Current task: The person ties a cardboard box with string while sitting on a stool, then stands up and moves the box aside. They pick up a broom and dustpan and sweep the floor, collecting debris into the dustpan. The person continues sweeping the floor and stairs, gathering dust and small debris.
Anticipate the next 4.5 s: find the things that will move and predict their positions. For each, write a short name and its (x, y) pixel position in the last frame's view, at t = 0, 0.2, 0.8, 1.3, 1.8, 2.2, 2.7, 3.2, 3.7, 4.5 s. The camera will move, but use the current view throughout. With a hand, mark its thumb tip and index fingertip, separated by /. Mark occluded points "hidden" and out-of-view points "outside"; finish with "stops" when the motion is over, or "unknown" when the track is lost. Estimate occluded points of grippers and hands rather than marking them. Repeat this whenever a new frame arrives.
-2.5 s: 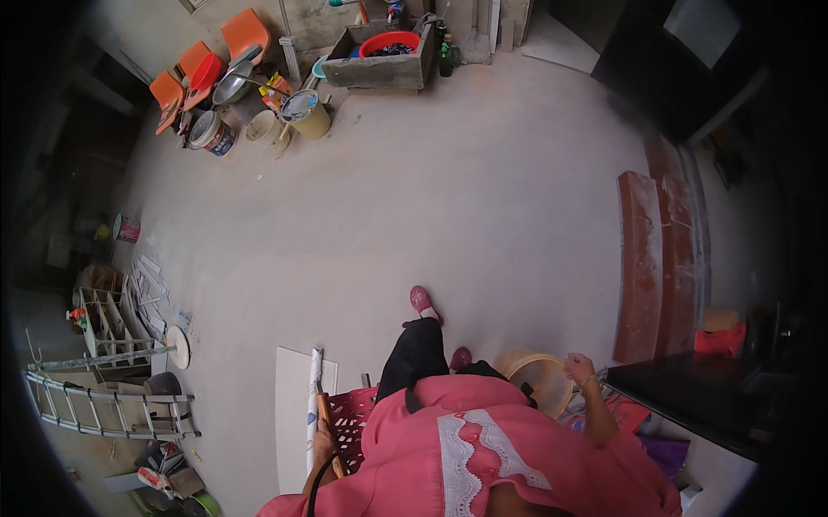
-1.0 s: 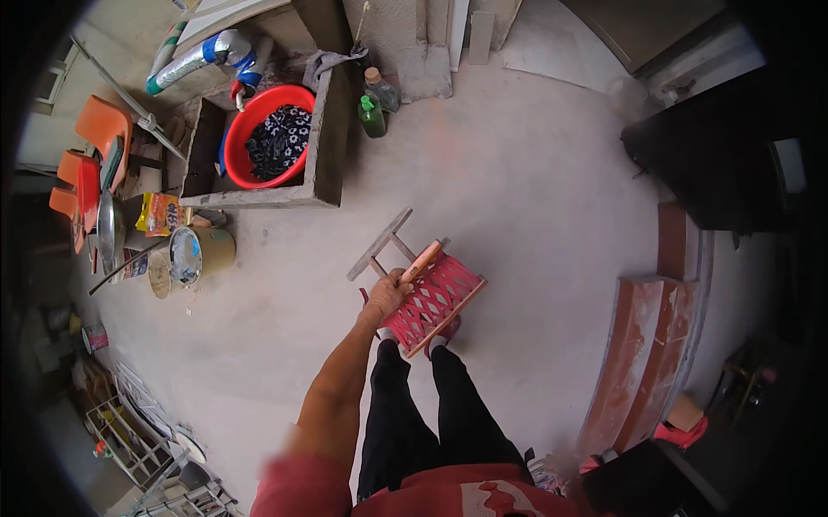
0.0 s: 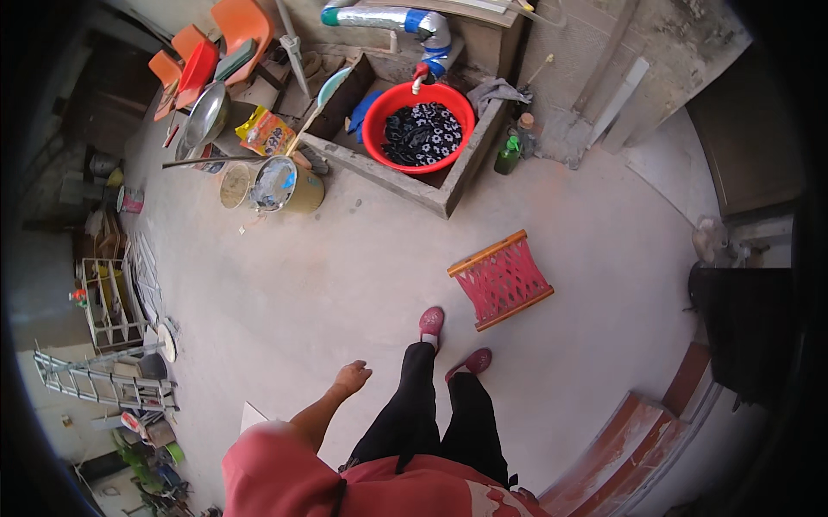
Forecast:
broom with orange head and gray bristles: (230, 158) (230, 158) (230, 158) (230, 158) (230, 158) (230, 158) (230, 158) (237, 152) (247, 126) (187, 145)
left hand: (373, 372)/(366, 364) (331, 432)/(330, 431) (336, 462)/(339, 461) (314, 456)/(316, 453) (312, 443)/(316, 443) (288, 429)/(294, 435) (225, 370)/(230, 370) (297, 417)/(301, 415) (244, 337)/(249, 337) (308, 371)/(316, 372)
right hand: (511, 500)/(514, 493) (543, 475)/(543, 473) (545, 438)/(548, 430) (485, 422)/(494, 411) (429, 284)/(437, 275) (327, 235)/(334, 225) (206, 189)/(215, 198) (224, 148)/(223, 155) (248, 116)/(248, 112) (199, 170)/(199, 166)

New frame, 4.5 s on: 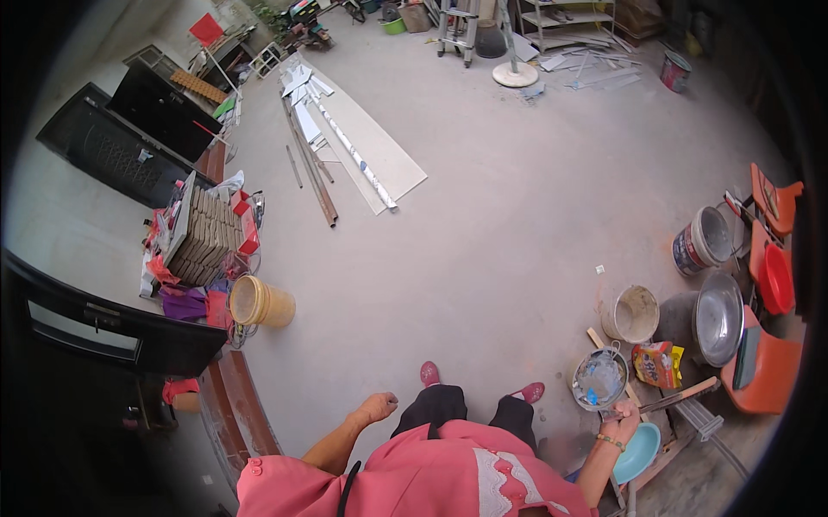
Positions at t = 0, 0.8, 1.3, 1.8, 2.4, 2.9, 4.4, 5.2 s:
broom with orange head and gray bristles: (665, 402) (462, 314) (373, 205) (304, 166) (286, 151) (271, 124) (252, 100) (249, 85)
left hand: (396, 405)/(395, 401) (299, 373)/(301, 379) (266, 349)/(270, 355) (244, 309)/(247, 314) (225, 241)/(227, 246) (226, 226)/(227, 230) (216, 152)/(216, 155) (224, 130)/(224, 133)
right hand: (631, 400)/(631, 409) (467, 341)/(463, 343) (368, 228)/(368, 228) (299, 184)/(298, 184) (279, 160)/(278, 159) (264, 133)/(264, 133) (248, 100)/(249, 101) (248, 82)/(249, 84)

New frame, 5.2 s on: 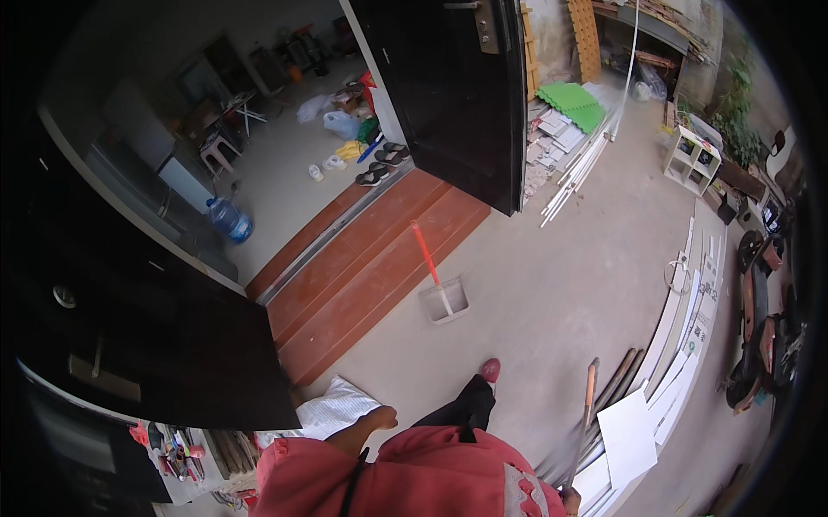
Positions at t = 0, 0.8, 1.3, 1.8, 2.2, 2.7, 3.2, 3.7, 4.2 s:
broom with orange head and gray bristles: (582, 433) (642, 329) (671, 250) (675, 199) (678, 181) (678, 153) (662, 124) (653, 106) (648, 97)
left hand: (392, 423)/(388, 421) (506, 237)/(499, 231) (517, 184)/(508, 178) (540, 190)/(534, 193) (584, 152)/(581, 154) (597, 157)/(591, 162) (596, 122)/(593, 125) (593, 142)/(591, 145) (608, 119)/(606, 123)
right hand: (564, 485)/(555, 488) (637, 380)/(633, 383) (673, 283)/(672, 285) (675, 218)/(675, 220) (684, 199)/(684, 201) (687, 167)/(687, 169) (674, 135)/(674, 135) (661, 115)/(661, 117) (652, 105)/(651, 106)

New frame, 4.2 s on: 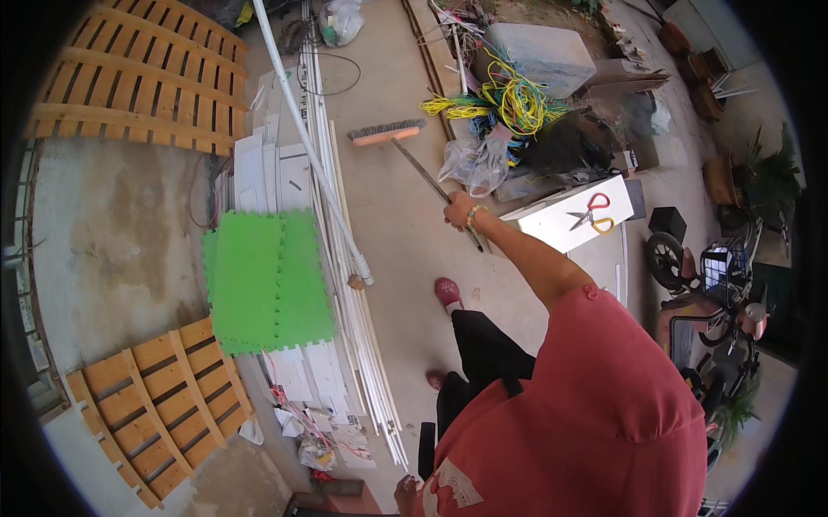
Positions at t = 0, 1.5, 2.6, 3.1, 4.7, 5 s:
broom with orange head and gray bristles: (419, 168) (377, 79) (375, 100) (389, 114) (434, 224) (402, 201)
left hand: (413, 481)/(413, 478) (394, 438)/(393, 435) (394, 421)/(391, 416) (393, 402)/(392, 398) (362, 451)/(362, 445) (407, 466)/(405, 460)
right hand: (448, 211)/(448, 215) (406, 116)/(405, 114) (419, 144)/(415, 133) (453, 153)/(444, 140) (496, 288)/(489, 274) (453, 249)/(443, 233)

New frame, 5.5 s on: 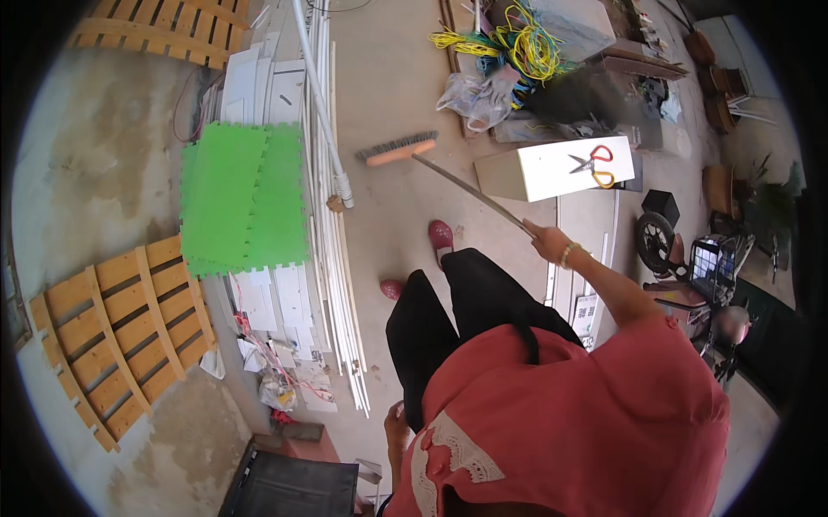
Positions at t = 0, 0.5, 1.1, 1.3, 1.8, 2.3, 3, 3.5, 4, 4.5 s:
broom with orange head and gray bristles: (453, 178) (461, 234) (469, 219) (472, 243) (482, 274) (485, 277) (417, 193) (469, 307) (553, 308) (520, 325)
left hand: (404, 409)/(403, 403) (372, 429)/(372, 422) (374, 446)/(373, 440) (382, 445)/(381, 438) (390, 441)/(387, 434) (387, 443)/(385, 437) (391, 450)/(389, 444) (376, 428)/(376, 421) (355, 413)/(356, 408) (406, 429)/(404, 423)
right hand: (535, 240)/(524, 220) (502, 297)/(501, 281) (480, 280)/(480, 267) (505, 308)/(502, 292) (515, 338)/(512, 320) (513, 344)/(512, 327) (460, 241)/(452, 221) (521, 381)/(521, 364) (542, 349)/(542, 339) (537, 379)/(535, 366)

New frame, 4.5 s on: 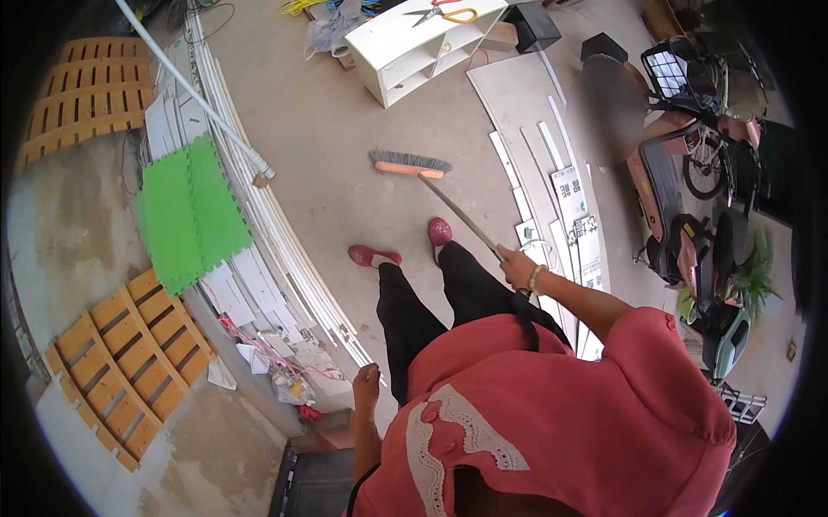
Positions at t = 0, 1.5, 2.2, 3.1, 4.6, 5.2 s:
broom with orange head and gray bristles: (448, 203) (401, 296) (435, 241) (362, 411) (352, 420) (369, 443)
left hand: (374, 371)/(374, 366) (442, 424)/(441, 418) (455, 431)/(454, 426) (424, 474)/(419, 475) (399, 512)/(393, 512) (401, 507)/(389, 509)
right hand: (502, 263)/(493, 248) (474, 313)/(459, 299) (475, 267)/(470, 261) (428, 424)/(417, 408) (392, 430)/(387, 423) (419, 447)/(407, 441)

